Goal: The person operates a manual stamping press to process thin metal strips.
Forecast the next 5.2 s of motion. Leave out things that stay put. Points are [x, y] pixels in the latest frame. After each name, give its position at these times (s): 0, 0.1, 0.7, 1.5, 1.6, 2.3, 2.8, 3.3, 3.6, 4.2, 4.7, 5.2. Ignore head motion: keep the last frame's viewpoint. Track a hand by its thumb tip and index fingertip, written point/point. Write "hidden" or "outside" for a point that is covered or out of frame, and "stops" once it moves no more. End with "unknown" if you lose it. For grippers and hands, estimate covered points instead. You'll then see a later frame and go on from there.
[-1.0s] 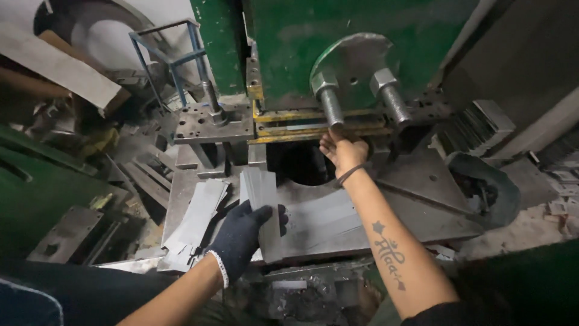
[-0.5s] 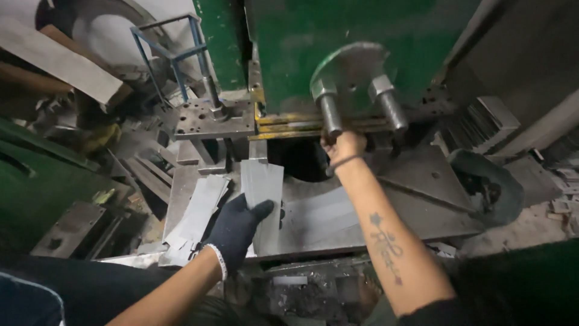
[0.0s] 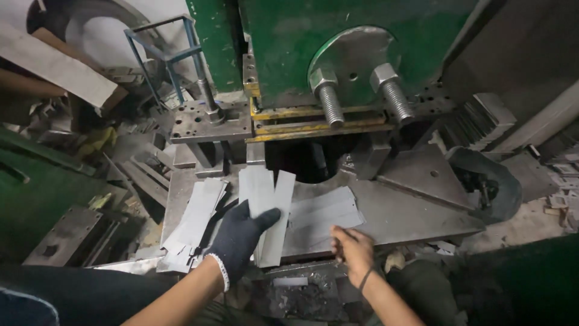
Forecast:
stack of thin metal strips: [265, 208] [265, 207] [258, 200] [259, 202] [259, 195] [260, 199] [269, 213] [256, 205] [259, 204] [258, 205] [255, 203] [261, 199]
thin grey metal strip: [280, 216] [283, 218] [311, 125] [311, 122] [307, 116] [319, 183] [328, 231] hidden hidden hidden hidden hidden
thin grey metal strip: hidden hidden hidden hidden hidden hidden hidden [317, 165] [307, 127] [303, 124] [310, 123] [316, 161]
left hand: [275, 212]/[276, 209] [279, 214]/[279, 209] [270, 201]/[274, 206] [270, 202]/[276, 206] [269, 202]/[275, 203] [265, 206]/[275, 204] [277, 217]/[278, 210] [274, 211]/[275, 212] [275, 211]/[276, 212] [274, 211]/[275, 212] [269, 209]/[272, 210] [263, 201]/[276, 201]
right hand: [332, 228]/[332, 231] [313, 219]/[311, 222] [327, 132]/[328, 130] [327, 123]/[327, 125] [325, 122]/[325, 124] [333, 123]/[328, 123] [339, 229]/[338, 235] [322, 167]/[324, 170] [322, 130]/[324, 130] [316, 125]/[316, 127] [326, 127]/[327, 129] [327, 130]/[327, 129]

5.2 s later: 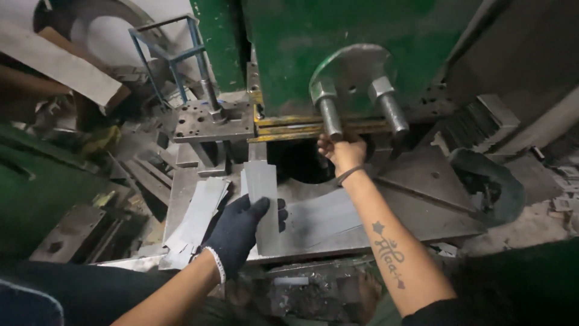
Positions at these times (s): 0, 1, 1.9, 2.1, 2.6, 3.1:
thin grey metal strip: [318, 163] [329, 241] hidden hidden hidden hidden
left hand: [265, 202]/[277, 202] [266, 195]/[267, 193] [262, 191]/[267, 196] [261, 191]/[266, 197] [258, 194]/[268, 198] [259, 197]/[267, 195]
right hand: [329, 132]/[329, 130] [335, 228]/[335, 233] [323, 132]/[324, 130] [327, 132]/[330, 130] stops

